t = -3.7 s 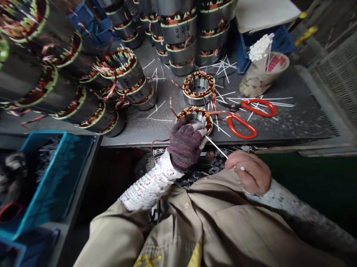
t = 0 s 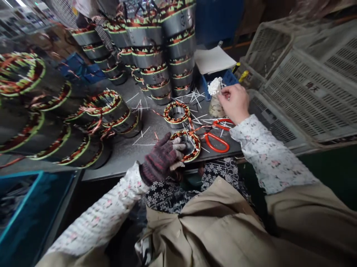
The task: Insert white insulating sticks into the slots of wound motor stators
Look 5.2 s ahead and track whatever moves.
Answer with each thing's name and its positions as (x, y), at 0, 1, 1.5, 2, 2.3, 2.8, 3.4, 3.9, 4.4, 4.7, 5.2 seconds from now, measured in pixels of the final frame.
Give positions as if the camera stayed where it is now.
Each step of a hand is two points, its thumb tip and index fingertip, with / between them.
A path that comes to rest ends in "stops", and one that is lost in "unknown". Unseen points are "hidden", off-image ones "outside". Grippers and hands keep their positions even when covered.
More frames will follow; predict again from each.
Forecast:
white insulating stick: hidden (198, 162) (192, 158) (190, 156) (190, 156) (187, 162) (200, 150) (206, 144) (198, 126) stops
left hand: (182, 163)/(181, 160) (191, 156)/(190, 153) (188, 154)/(181, 136) (189, 153)/(191, 149) (189, 152)/(191, 150) (190, 155)/(192, 150) (195, 157)/(192, 156) (176, 163)/(185, 155) (184, 164)/(183, 160) (190, 160)/(187, 157) (191, 157)/(188, 144)
right hand: (219, 95)/(221, 96) (216, 177)/(214, 181) (196, 157)/(197, 162) (201, 153)/(201, 161) (196, 152)/(198, 159) (198, 159)/(209, 171) (200, 139)/(205, 153) (191, 158)/(190, 159) (218, 100)/(221, 102) (214, 96)/(213, 96) (214, 171)/(211, 179)

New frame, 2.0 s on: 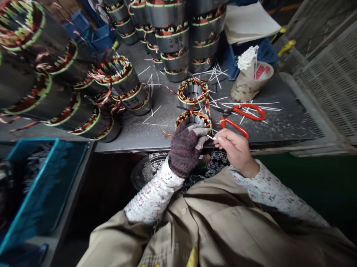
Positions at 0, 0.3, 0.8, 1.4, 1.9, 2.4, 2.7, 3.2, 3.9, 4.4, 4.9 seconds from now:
wound motor stator: (194, 125) (194, 125) (194, 126) (197, 127) (197, 128) (200, 130) (195, 129) (193, 125) stops
white insulating stick: (211, 137) (211, 137) (213, 141) (225, 131) (231, 126) (226, 101) stops
white insulating stick: hidden hidden hidden hidden hidden hidden hidden (218, 144) (207, 137) (205, 137) (211, 143)
left hand: (204, 136)/(207, 133) (204, 136)/(206, 133) (205, 138)/(207, 134) (209, 142)/(206, 140) (188, 145)/(199, 138) (197, 147)/(195, 143) (203, 144)/(201, 140) (205, 141)/(205, 125) (200, 137)/(203, 135) (201, 139)/(206, 134) (203, 140)/(198, 142)
right hand: (218, 138)/(216, 147) (212, 136)/(213, 144) (216, 142)/(227, 157) (226, 119)/(226, 137) (204, 143)/(203, 144) (248, 77)/(250, 80) (243, 72)/(241, 72) (232, 158)/(227, 166) (211, 136)/(207, 143) (202, 140)/(211, 146) (227, 146)/(230, 162)

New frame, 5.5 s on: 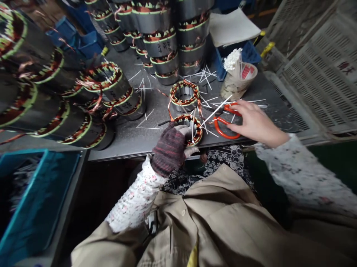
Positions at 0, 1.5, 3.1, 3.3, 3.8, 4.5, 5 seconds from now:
wound motor stator: (186, 131) (178, 133) hidden (85, 58) stops
wound motor stator: (185, 96) (185, 96) (185, 96) (185, 95) (175, 112) (179, 126) (182, 127)
red-handled scissors: (228, 118) (222, 144) (232, 114) (234, 115) stops
white insulating stick: hidden hidden hidden hidden hidden (242, 66) (202, 146)
left hand: (197, 147)/(192, 133) (188, 151)/(179, 142) (155, 91)/(141, 56) (191, 110)/(187, 94) (186, 122)/(180, 121) (196, 134)/(190, 131) (196, 140)/(190, 120)
right hand: (226, 126)/(227, 116) (213, 139)/(209, 133) (231, 119)/(226, 114) (230, 119)/(226, 117) (230, 118)/(227, 116) (248, 69)/(241, 70) (218, 164)/(215, 168)

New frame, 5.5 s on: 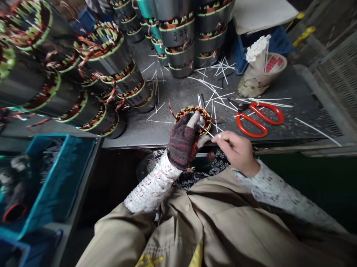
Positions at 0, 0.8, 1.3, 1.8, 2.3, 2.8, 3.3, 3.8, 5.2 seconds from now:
wound motor stator: (194, 122) (193, 121) (195, 122) (198, 123) (201, 122) (203, 124) (198, 122) stops
white insulating stick: (209, 134) (216, 135) (221, 135) (222, 118) (222, 101) hidden hidden hidden hidden
white insulating stick: hidden hidden hidden hidden hidden hidden (225, 133) (214, 135) (213, 138)
left hand: (209, 136)/(201, 113) (204, 134)/(208, 129) (210, 134)/(205, 135) (222, 181)/(232, 177) (195, 137)/(200, 132) (193, 141)/(204, 138) (206, 142)/(208, 133) (207, 136)/(206, 118) (207, 134)/(212, 130)
right hand: (218, 140)/(217, 146) (206, 135)/(218, 144) (233, 129)/(240, 145) (204, 140)/(203, 135) (202, 139)/(206, 137) (251, 64)/(255, 68) (236, 143)/(229, 145) (221, 142)/(218, 147) (216, 137)/(220, 151)

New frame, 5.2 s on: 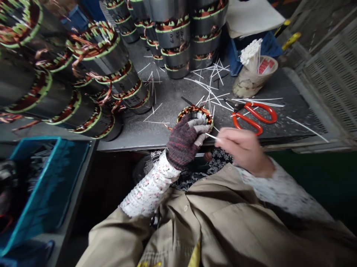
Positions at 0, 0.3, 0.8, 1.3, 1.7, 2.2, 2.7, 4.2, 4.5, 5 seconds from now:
wound motor stator: (195, 122) (195, 120) (202, 123) (203, 123) (204, 123) (195, 121) stops
white insulating stick: (212, 136) (211, 135) (229, 110) hidden hidden hidden hidden hidden hidden hidden
white insulating stick: hidden hidden hidden hidden hidden (262, 59) (232, 153) (231, 148) (221, 139) (225, 135)
left hand: (206, 133)/(210, 128) (205, 135)/(203, 135) (205, 139)/(212, 129) (198, 136)/(201, 133) (204, 142)/(205, 138) (208, 135)/(205, 130) (208, 136)/(208, 116) (210, 135)/(209, 113) (205, 132)/(198, 110) (206, 130)/(208, 129)
right hand: (215, 135)/(219, 148) (231, 139)/(229, 152) (219, 117)/(218, 124) (211, 137)/(205, 137) (245, 80)/(249, 82) (251, 82)/(249, 83) (242, 155)/(234, 162) (242, 143)/(232, 153) (220, 126)/(217, 135) (219, 136)/(217, 136)

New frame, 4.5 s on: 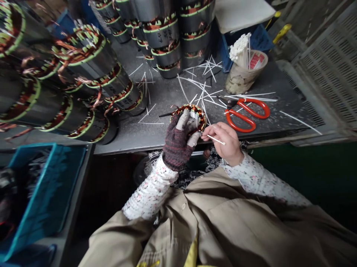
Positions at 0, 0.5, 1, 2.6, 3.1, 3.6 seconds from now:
wound motor stator: (189, 120) (188, 121) (188, 120) (186, 120) (181, 122) (183, 123)
red-handled scissors: (241, 111) (241, 111) (241, 111) (241, 111) (241, 111) (233, 112)
white insulating stick: (214, 138) (217, 134) (212, 144) (205, 135) hidden hidden
left hand: (197, 132)/(188, 110) (198, 130)/(200, 128) (200, 133)/(195, 110) (198, 134)/(196, 132) (195, 135)/(190, 125) (195, 142)/(189, 124)
right hand: (212, 125)/(210, 134) (211, 135)/(209, 135) (201, 138)/(206, 143) (221, 134)/(228, 149) (214, 121)/(218, 118) (232, 111)/(223, 101)

